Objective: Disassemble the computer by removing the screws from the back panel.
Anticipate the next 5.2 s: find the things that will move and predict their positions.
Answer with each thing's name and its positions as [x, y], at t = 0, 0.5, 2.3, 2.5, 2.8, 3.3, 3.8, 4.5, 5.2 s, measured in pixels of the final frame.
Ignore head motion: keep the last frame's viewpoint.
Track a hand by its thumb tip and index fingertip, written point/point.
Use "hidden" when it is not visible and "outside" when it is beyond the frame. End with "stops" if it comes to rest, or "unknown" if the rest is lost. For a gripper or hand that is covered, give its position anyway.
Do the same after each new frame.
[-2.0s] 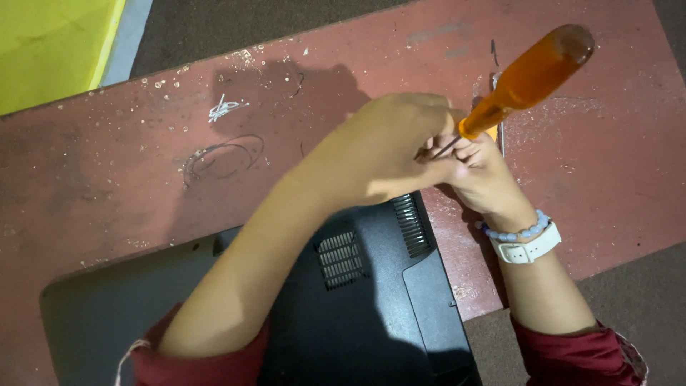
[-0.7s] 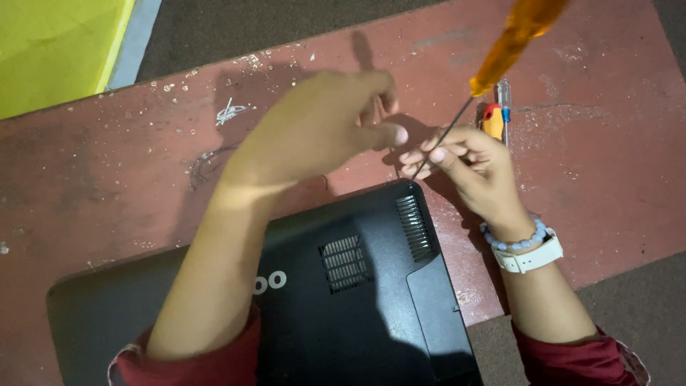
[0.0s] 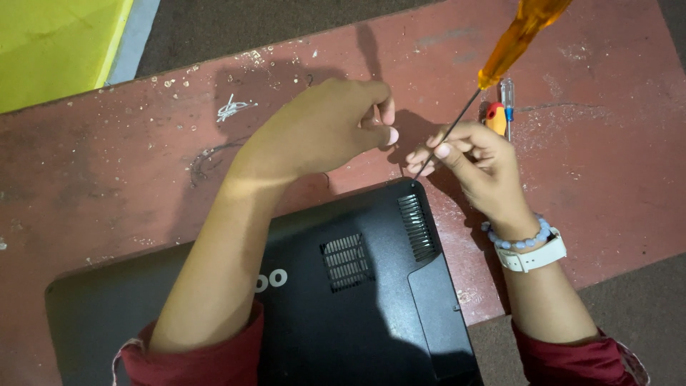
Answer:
amber-handled screwdriver: [506, 51] [491, 50] hidden hidden [266, 159] outside outside outside outside
black Axioo all-in-one computer: [289, 322] [289, 322] [289, 322] [289, 322] [286, 325] [303, 346] [306, 344] [264, 351] outside
small black screw: hidden [412, 185] outside outside hidden hidden hidden hidden hidden
left hand: [385, 135]/[378, 136] [382, 134]/[378, 136] outside outside outside outside outside outside outside

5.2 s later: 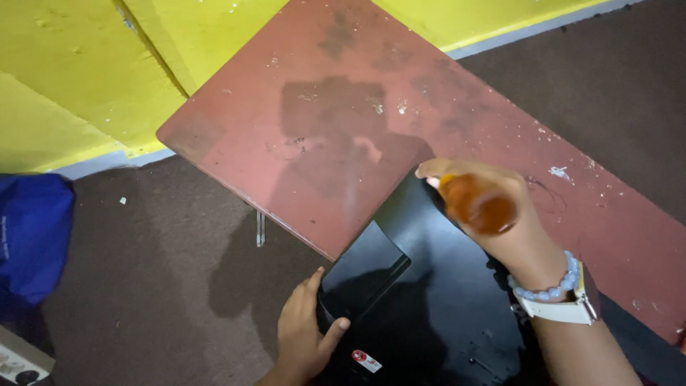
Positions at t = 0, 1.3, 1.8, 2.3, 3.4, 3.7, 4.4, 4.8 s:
amber-handled screwdriver: [469, 199] [485, 197] [538, 184] [472, 230] [504, 248] [486, 219] [477, 233] [490, 239]
black Axioo all-in-one computer: [450, 306] [578, 260] [532, 306] [507, 304] [515, 317] [498, 304] [509, 295] [502, 299]
left hand: [346, 317]/[320, 269] [490, 208]/[496, 177] [570, 207]/[540, 165] [514, 258]/[452, 194] [530, 248]/[522, 233] [504, 225]/[480, 192] [534, 268]/[482, 226] [508, 248]/[498, 230]
right hand: [440, 187]/[425, 172] [462, 170]/[453, 145] [473, 186]/[482, 217] [465, 191]/[462, 212] [464, 188]/[459, 212] [462, 195]/[468, 219] [458, 194]/[463, 216] [457, 191]/[456, 212]

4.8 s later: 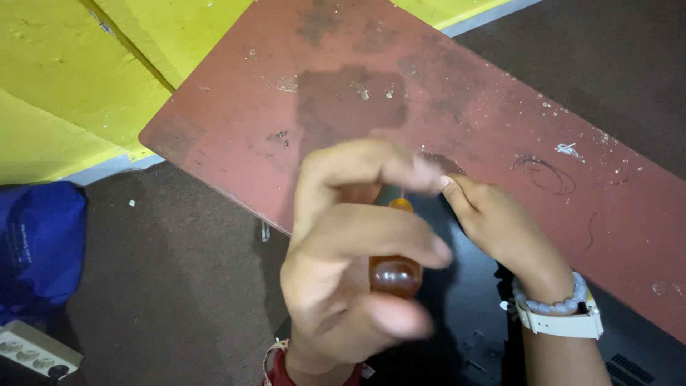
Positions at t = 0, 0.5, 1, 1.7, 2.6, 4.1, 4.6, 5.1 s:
amber-handled screwdriver: [396, 268] [382, 253] [339, 249] [324, 227] [338, 249] outside outside [184, 235]
black Axioo all-in-one computer: [472, 311] [471, 312] [459, 307] [455, 308] [456, 310] [433, 294] stops
left hand: [395, 289]/[422, 249] [439, 302]/[374, 230] [406, 270]/[331, 215] [353, 260]/[378, 198] [376, 284]/[397, 224] outside outside [198, 236]/[186, 227]
right hand: [441, 183]/[444, 205] [442, 185]/[444, 205] [439, 181]/[447, 207] [440, 180]/[454, 211] [442, 181]/[451, 210] [297, 159]/[282, 142] [268, 137]/[264, 133] [273, 149]/[277, 144]

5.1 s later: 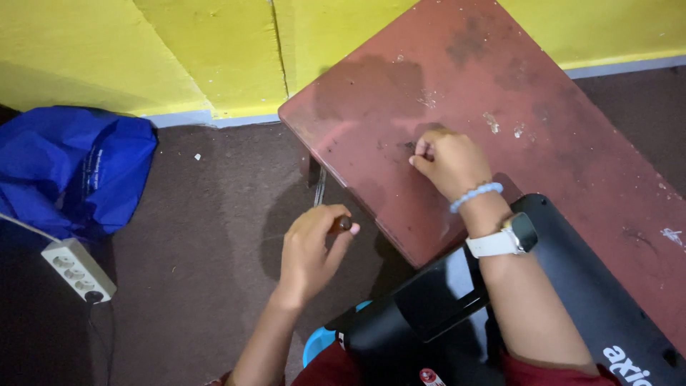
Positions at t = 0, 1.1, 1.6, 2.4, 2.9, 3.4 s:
amber-handled screwdriver: [341, 224] [382, 304] outside outside outside outside
black Axioo all-in-one computer: [493, 332] [517, 364] [599, 350] [571, 332] [598, 347] outside
left hand: [353, 228]/[347, 218] [401, 303]/[380, 303] unknown
right hand: [417, 161]/[422, 157] outside outside outside outside outside

